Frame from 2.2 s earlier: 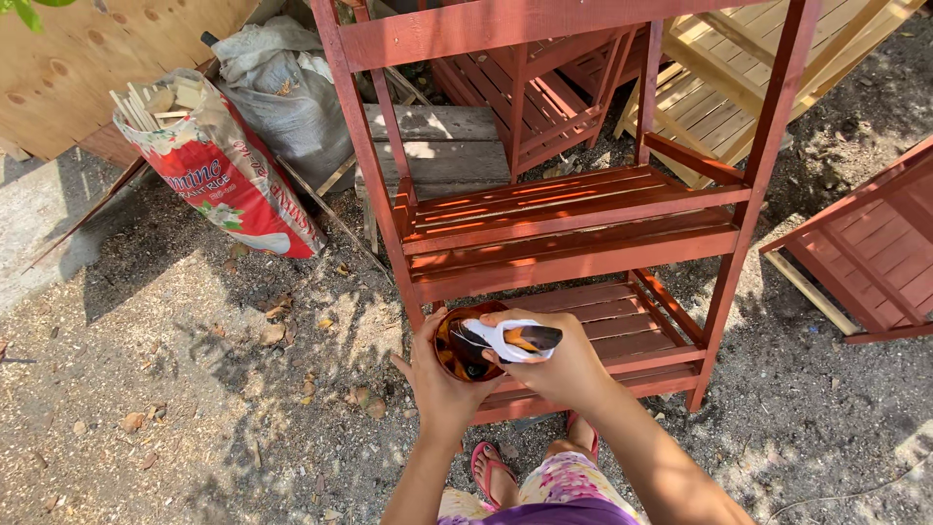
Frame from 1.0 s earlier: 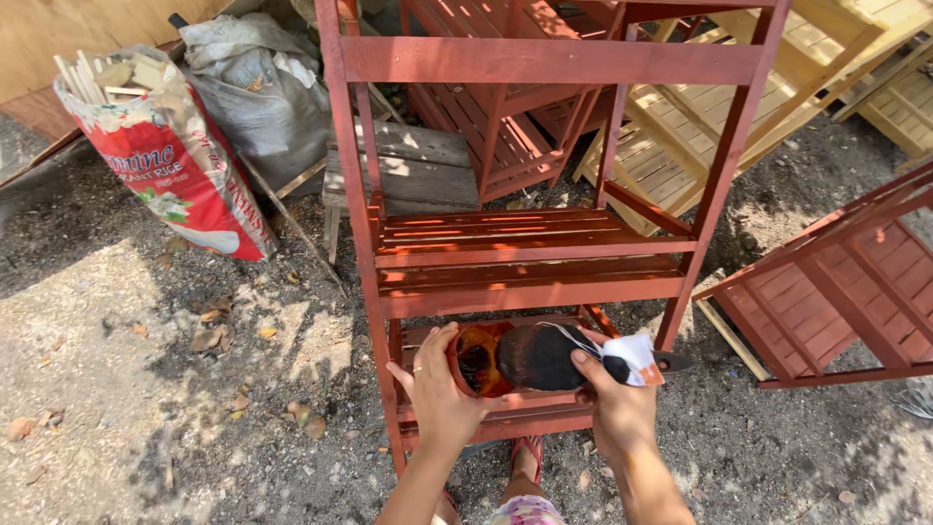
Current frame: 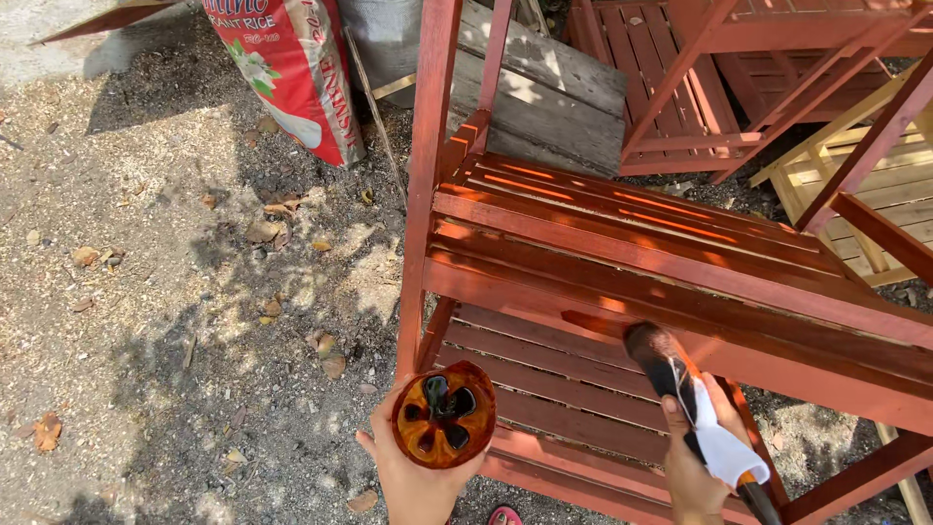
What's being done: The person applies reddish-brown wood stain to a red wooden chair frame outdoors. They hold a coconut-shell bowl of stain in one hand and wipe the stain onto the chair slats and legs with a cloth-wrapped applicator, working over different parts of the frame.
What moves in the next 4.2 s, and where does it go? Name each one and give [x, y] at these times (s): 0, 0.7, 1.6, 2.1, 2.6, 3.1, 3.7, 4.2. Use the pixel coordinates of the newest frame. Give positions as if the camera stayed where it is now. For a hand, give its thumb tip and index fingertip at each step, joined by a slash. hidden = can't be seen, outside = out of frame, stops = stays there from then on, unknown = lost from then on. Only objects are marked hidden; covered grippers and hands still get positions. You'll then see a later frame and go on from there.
cut plastic bottle bowl of stain: [443, 417] [447, 429] [389, 410] [359, 396] [392, 391] [476, 413] [534, 401] [514, 379]
black brush wrapped in white cloth: [697, 420] [724, 411] [671, 416] [690, 428] [578, 383] outside outside [705, 463]
left hand: [484, 440]/[408, 387] [493, 453]/[410, 396] [436, 438]/[358, 376] [405, 426]/[327, 364] [437, 431]/[371, 350] [512, 448]/[457, 353] [574, 452]/[518, 356] [567, 432]/[514, 361]
right hand: [679, 400]/[718, 382] [696, 392]/[735, 376] [639, 396]/[674, 376] [664, 407]/[710, 399] [559, 373]/[589, 357] [878, 504]/outside [893, 502]/outside [732, 445]/[733, 422]

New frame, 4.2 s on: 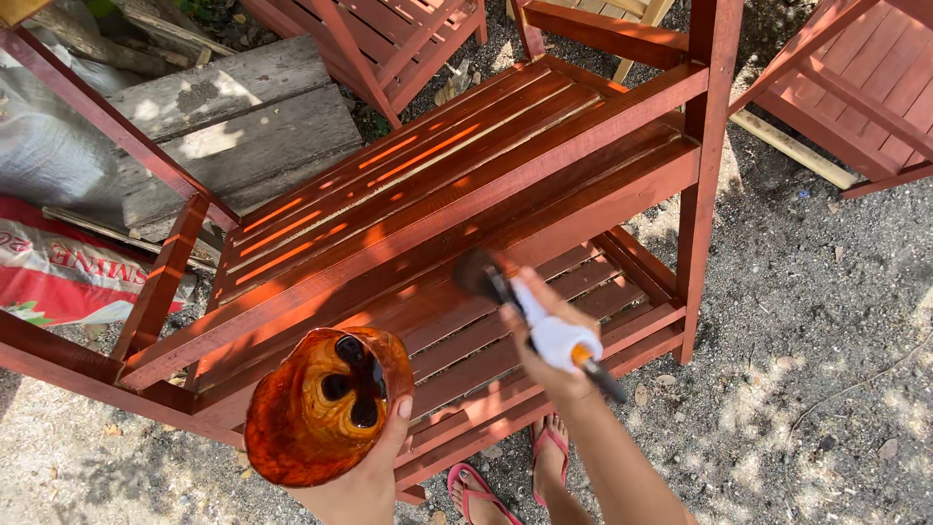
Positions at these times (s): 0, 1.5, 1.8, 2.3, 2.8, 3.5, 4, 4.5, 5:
cut plastic bottle bowl of stain: [328, 405] [386, 348] [481, 282] [457, 266] [502, 270] [545, 279] [564, 285] [555, 283] [482, 307]
black brush wrapped in white cloth: [536, 321] [630, 292] [723, 264] [750, 233] [766, 215] [748, 241] [770, 220] [716, 247] [690, 243]
left hand: [404, 405]/[328, 385] [452, 352]/[363, 326] [543, 312]/[441, 263] [534, 291]/[422, 248] [574, 299]/[464, 250] [613, 316]/[502, 256] [629, 322]/[517, 257] [624, 317]/[511, 257] [552, 328]/[441, 285]
right hand: [541, 291]/[538, 267] [592, 290]/[598, 258] [687, 253]/[715, 237] [701, 228]/[732, 215] [716, 217]/[738, 216] [713, 235]/[745, 228] [723, 223]/[749, 223] [705, 227]/[728, 213] [672, 240]/[681, 234]

